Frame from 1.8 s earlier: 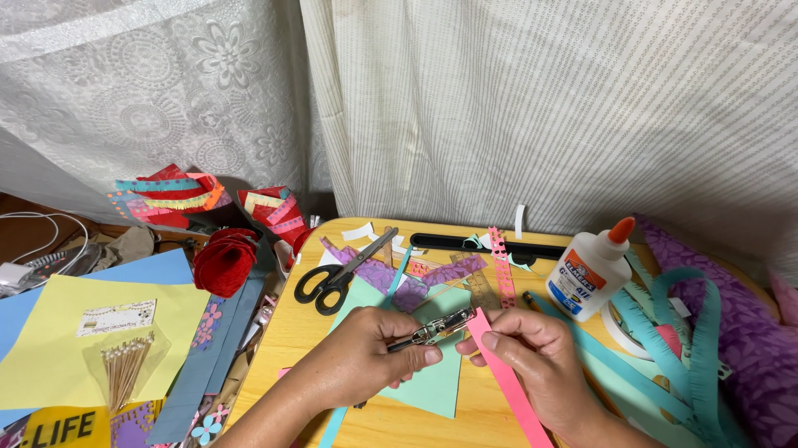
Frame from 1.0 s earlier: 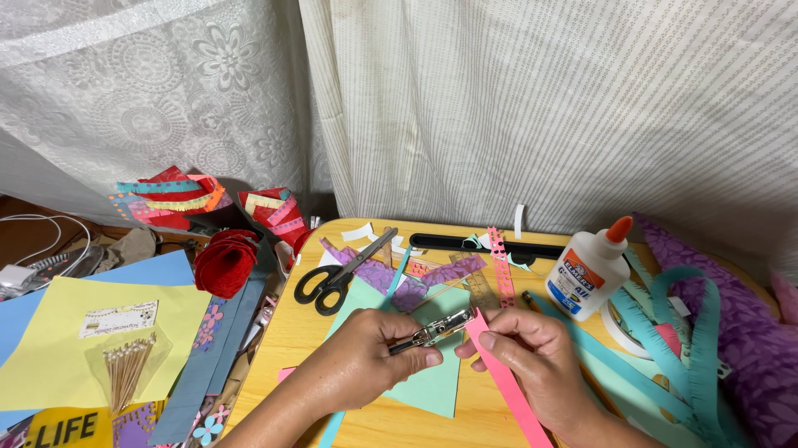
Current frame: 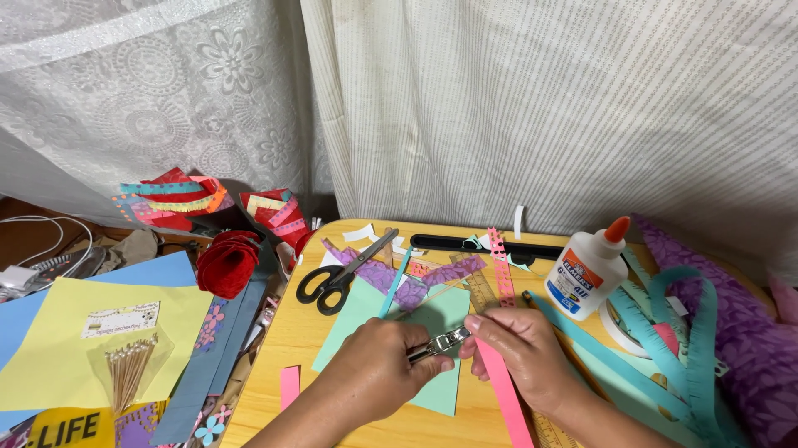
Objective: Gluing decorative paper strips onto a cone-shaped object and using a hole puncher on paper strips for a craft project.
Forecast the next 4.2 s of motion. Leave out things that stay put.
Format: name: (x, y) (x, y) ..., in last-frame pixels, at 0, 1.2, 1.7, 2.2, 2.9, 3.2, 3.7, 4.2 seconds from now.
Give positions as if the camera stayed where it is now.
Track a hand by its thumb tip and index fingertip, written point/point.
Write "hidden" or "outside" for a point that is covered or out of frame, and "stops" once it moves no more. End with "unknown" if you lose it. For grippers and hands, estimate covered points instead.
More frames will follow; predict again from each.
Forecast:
metal hole puncher: (439, 343) (439, 327) (436, 332) (436, 332) (445, 345) (445, 346) (434, 324) (428, 322)
long pink paper strip: (506, 396) (509, 386) (512, 388) (513, 389) (513, 397) (512, 397) (509, 383) (512, 372)
left hand: (452, 364)/(410, 373) (433, 336)/(414, 369) (446, 353)/(409, 371) (448, 359)/(399, 367) (458, 370)/(416, 377) (457, 373)/(419, 375) (438, 349)/(420, 361) (429, 348)/(424, 358)
right hand: (469, 320)/(464, 349) (470, 331)/(473, 350) (469, 332)/(468, 347) (473, 332)/(475, 349) (469, 322)/(461, 354) (470, 321)/(462, 352) (477, 322)/(465, 329) (489, 310)/(479, 316)

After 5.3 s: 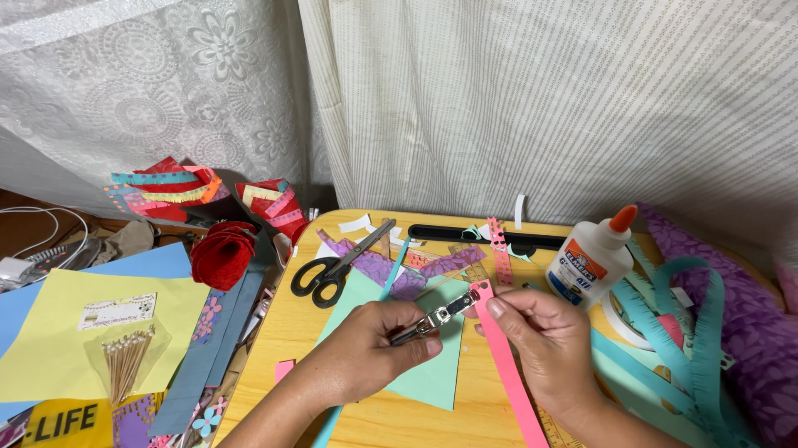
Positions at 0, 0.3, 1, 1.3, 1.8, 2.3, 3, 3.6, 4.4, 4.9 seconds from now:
metal hole puncher: (435, 319) (436, 319) (439, 319) (441, 326) (446, 333) (444, 320) (440, 314) (442, 321) (447, 332) (444, 331)
long pink paper strip: (509, 367) (507, 369) (505, 370) (501, 375) (494, 382) (489, 373) (498, 365) (497, 368) (484, 378) (481, 376)
left hand: (438, 345)/(423, 355) (442, 344)/(415, 358) (446, 346)/(406, 357) (447, 350)/(409, 363) (454, 356)/(410, 365) (452, 344)/(405, 358) (443, 341)/(423, 357) (448, 347)/(414, 360) (450, 350)/(426, 361) (447, 352)/(420, 364)
right hand: (491, 304)/(478, 308) (488, 306)/(473, 310) (488, 310)/(474, 309) (490, 308)/(470, 315) (479, 314)/(468, 331) (476, 310)/(456, 322) (481, 314)/(474, 324) (479, 317)/(468, 319) (480, 310)/(470, 340) (478, 311)/(469, 344)

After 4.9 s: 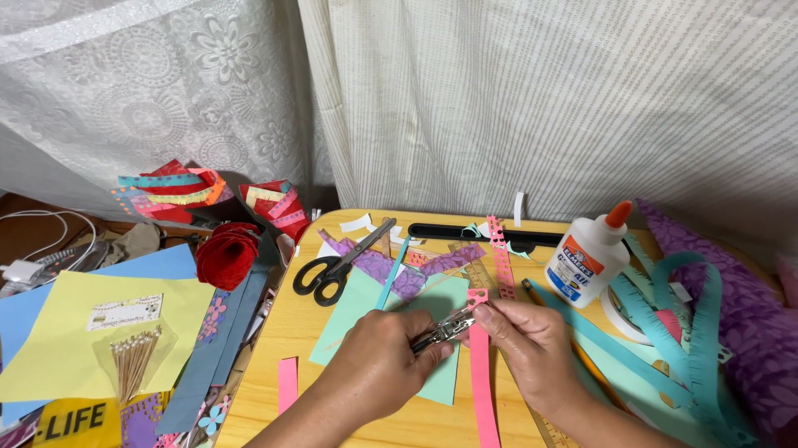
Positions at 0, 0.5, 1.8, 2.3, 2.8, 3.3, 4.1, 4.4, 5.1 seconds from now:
metal hole puncher: (444, 329) (439, 314) (447, 326) (446, 332) (435, 309) (445, 320) (447, 331) (446, 335) (438, 315)
long pink paper strip: (480, 373) (487, 363) (483, 369) (481, 371) (482, 353) (488, 356) (485, 366) (488, 370) (456, 350)
left hand: (447, 349)/(420, 362) (443, 337)/(422, 351) (448, 347)/(429, 360) (447, 351)/(424, 366) (442, 335)/(419, 347) (449, 347)/(418, 359) (452, 350)/(442, 363) (453, 352)/(424, 367) (442, 337)/(414, 353)
right hand: (476, 308)/(468, 342) (477, 313)/(471, 315) (472, 313)/(460, 327) (476, 314)/(461, 332) (474, 312)/(462, 315) (472, 316)/(465, 327) (474, 314)/(458, 329) (473, 313)/(459, 337) (472, 317)/(469, 312)

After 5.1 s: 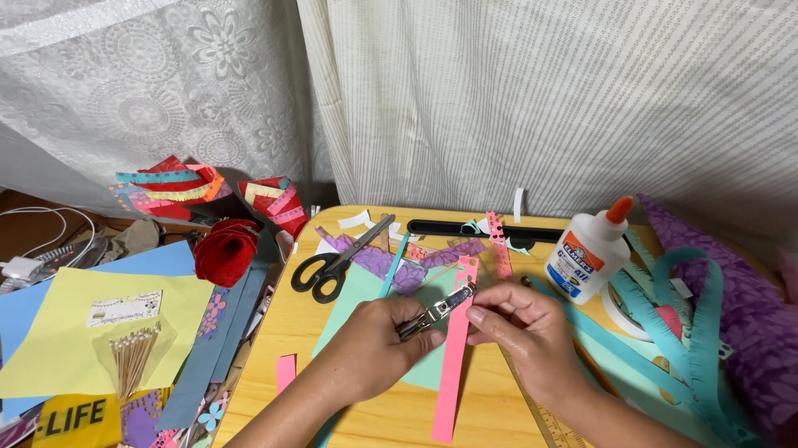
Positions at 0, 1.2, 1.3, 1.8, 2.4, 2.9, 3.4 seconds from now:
metal hole puncher: (436, 312) (439, 315) (439, 317) (444, 323) (437, 308) (442, 313) (426, 296)
long pink paper strip: (455, 348) (462, 345) (462, 345) (468, 352) (473, 332) (490, 337) (496, 323)
left hand: (440, 335)/(413, 351) (444, 340)/(406, 355) (443, 340)/(407, 356) (451, 341)/(419, 355) (441, 332)/(428, 346) (448, 339)/(421, 351) (431, 321)/(417, 324)
right hand: (471, 315)/(468, 310) (477, 315)/(478, 311) (479, 310)/(474, 311) (476, 304)/(488, 330) (472, 310)/(462, 310) (476, 308)/(481, 319) (487, 304)/(486, 309)

